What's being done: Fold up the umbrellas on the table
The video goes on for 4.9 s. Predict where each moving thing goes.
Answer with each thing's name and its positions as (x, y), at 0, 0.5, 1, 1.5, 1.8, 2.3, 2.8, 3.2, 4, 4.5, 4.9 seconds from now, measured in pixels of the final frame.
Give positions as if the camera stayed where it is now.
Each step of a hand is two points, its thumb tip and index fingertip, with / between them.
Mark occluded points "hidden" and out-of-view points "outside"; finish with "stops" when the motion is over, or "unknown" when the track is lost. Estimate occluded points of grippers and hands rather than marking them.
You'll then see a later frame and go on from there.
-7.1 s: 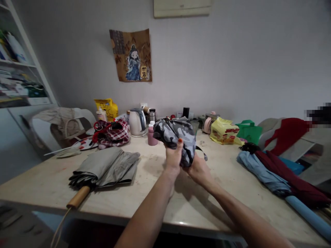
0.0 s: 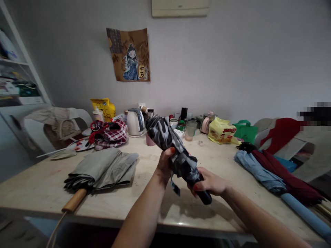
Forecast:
grey camouflage folding umbrella: (175, 152) (186, 160) (191, 164) (184, 157) (182, 153) (186, 156) (185, 158) (193, 166) (193, 165) (204, 181) (189, 155)
right hand: (195, 191)/(185, 179) (198, 162)/(192, 157) (191, 146)/(192, 147) (183, 164)/(187, 141) (185, 175)/(187, 149) (188, 182)/(190, 173) (198, 158)/(196, 152) (208, 143)/(205, 145) (229, 139)/(225, 141) (192, 138)/(191, 141) (203, 157)/(199, 158)

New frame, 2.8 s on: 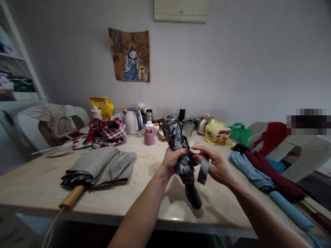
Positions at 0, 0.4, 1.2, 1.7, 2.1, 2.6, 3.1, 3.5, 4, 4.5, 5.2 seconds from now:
grey camouflage folding umbrella: (182, 156) (190, 164) (192, 162) (202, 176) (189, 153) (194, 178) (203, 180) (212, 185) (209, 188) (210, 187) (215, 191)
left hand: (188, 150)/(184, 148) (198, 159)/(195, 157) (192, 157)/(191, 155) (206, 169)/(206, 163) (191, 163)/(183, 137) (197, 181)/(191, 174) (198, 193)/(193, 176) (198, 193)/(196, 181) (197, 190)/(198, 183) (197, 190)/(198, 183) (201, 187)/(201, 180)
right hand: (194, 156)/(193, 150) (203, 141)/(200, 144) (222, 138)/(218, 140) (189, 138)/(188, 140) (199, 155)/(195, 156) (196, 165)/(195, 165) (206, 185)/(201, 184) (214, 186)/(212, 191) (208, 183)/(209, 183) (211, 182)/(211, 185) (213, 181)/(214, 185)

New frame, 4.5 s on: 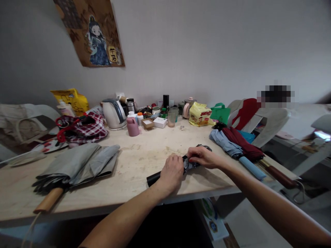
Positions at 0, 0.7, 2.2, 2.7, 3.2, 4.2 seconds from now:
grey camouflage folding umbrella: (186, 164) (189, 166) (199, 140) (240, 128) (233, 137) (229, 135)
beige umbrella with black lining and wooden handle: (78, 167) (78, 167) (78, 167) (78, 167) (78, 167) (82, 160)
left hand: (179, 168)/(180, 162) (182, 165)/(182, 159) (202, 143)/(194, 141) (156, 160)/(154, 154) unknown
right hand: (189, 160)/(190, 161) (190, 158)/(192, 161) (189, 165)/(191, 149) (248, 143)/(246, 130) (243, 147)/(243, 137) (187, 159)/(182, 152)

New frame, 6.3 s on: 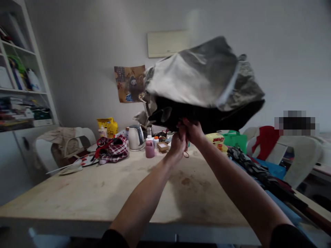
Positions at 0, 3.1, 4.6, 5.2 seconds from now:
beige umbrella with black lining and wooden handle: (199, 86) hidden (199, 184) (198, 182)
left hand: (187, 125)/(186, 136) (190, 82)/(189, 101) (179, 150)/(178, 150) (145, 156)/(141, 152)

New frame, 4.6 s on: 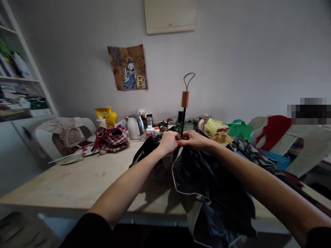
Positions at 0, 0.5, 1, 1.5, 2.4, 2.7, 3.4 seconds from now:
beige umbrella with black lining and wooden handle: (202, 179) (202, 177) (202, 177) (203, 175) (185, 120) (175, 106) (182, 121)
left hand: (181, 141)/(180, 141) (143, 148)/(140, 143) (175, 145)/(175, 141) (175, 138)/(170, 137) (184, 136)/(186, 137) (180, 129)/(179, 131) (175, 143)/(172, 142)
right hand: (177, 143)/(184, 143) (181, 140)/(181, 140) (179, 145)/(179, 142) (181, 136)/(181, 138) (185, 150)/(178, 144) (187, 147)/(183, 137) (185, 143)/(179, 133)

